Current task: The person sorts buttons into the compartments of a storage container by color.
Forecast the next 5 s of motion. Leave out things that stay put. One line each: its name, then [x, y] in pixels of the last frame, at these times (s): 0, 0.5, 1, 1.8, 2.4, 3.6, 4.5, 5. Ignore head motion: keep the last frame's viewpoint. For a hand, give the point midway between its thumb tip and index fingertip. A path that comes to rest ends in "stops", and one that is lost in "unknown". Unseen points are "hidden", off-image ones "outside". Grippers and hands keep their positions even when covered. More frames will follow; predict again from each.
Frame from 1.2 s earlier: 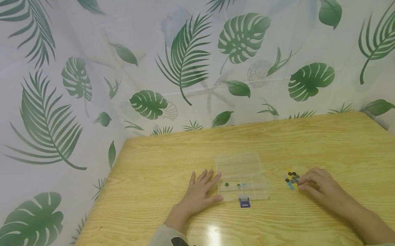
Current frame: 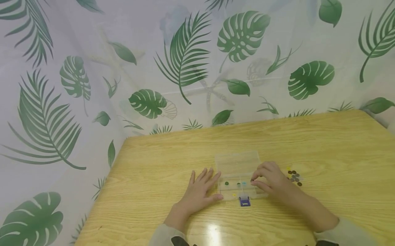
gray button: [252, 180] [248, 184] [248, 191] stops
right hand: [254, 177] [251, 180] [255, 178] [274, 177] [287, 177] [296, 181] [296, 179] [295, 176]

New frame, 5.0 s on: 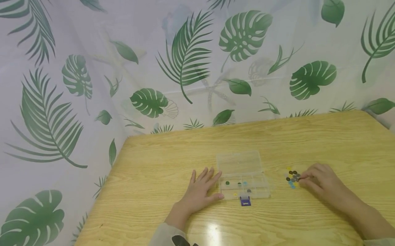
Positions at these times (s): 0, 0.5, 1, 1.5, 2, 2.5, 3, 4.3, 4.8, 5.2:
dark brown button: [299, 179] [289, 175] [271, 174] [260, 176] [260, 182] stops
right hand: [296, 176] [287, 174] [272, 172] [262, 172] [264, 170] [278, 169] [293, 172] [298, 174] [298, 173] [297, 171]

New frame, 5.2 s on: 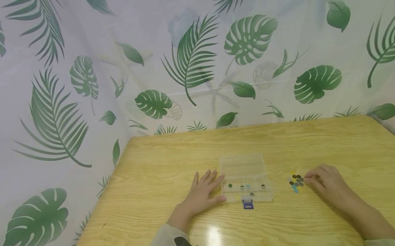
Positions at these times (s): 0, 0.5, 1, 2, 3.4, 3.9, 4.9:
white button: [304, 178] [298, 178] [285, 181] [265, 188] [262, 195] stops
right hand: [301, 175] [297, 175] [286, 177] [266, 182] [298, 178] [296, 183] [297, 185]

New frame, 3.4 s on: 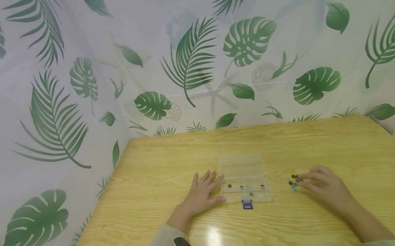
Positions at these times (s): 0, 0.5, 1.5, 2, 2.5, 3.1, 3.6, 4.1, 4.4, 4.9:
gray-green button: [296, 184] [296, 184] [296, 184] [296, 184] [296, 185] [294, 184] [289, 184] [275, 182] [262, 182] [242, 185]
right hand: [297, 179] [295, 184] [296, 186] [296, 186] [295, 185] [294, 183] [289, 181] [276, 180] [264, 179] [245, 181]

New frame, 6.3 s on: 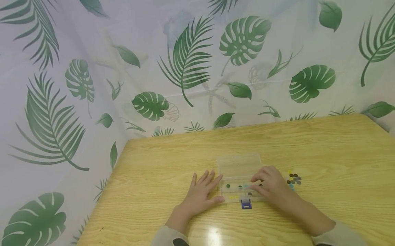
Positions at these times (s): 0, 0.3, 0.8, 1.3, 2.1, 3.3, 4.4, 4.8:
light blue button: [292, 190] [292, 190] [292, 190] [292, 190] [291, 189] [290, 188] [276, 180] [266, 177]
right hand: [253, 180] [260, 178] [274, 179] [288, 181] [289, 187] [287, 185] [275, 176] [266, 174]

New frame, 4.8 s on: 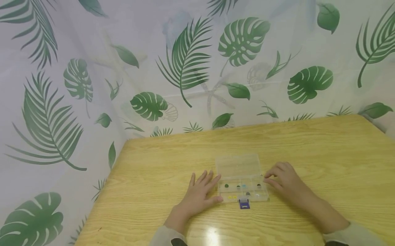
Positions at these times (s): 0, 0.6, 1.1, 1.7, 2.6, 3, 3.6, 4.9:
light blue button: [264, 178] [246, 179] [244, 186] stops
right hand: [264, 174] [250, 175] [247, 175] [255, 173] [276, 172] [286, 175] [288, 180] [286, 184]

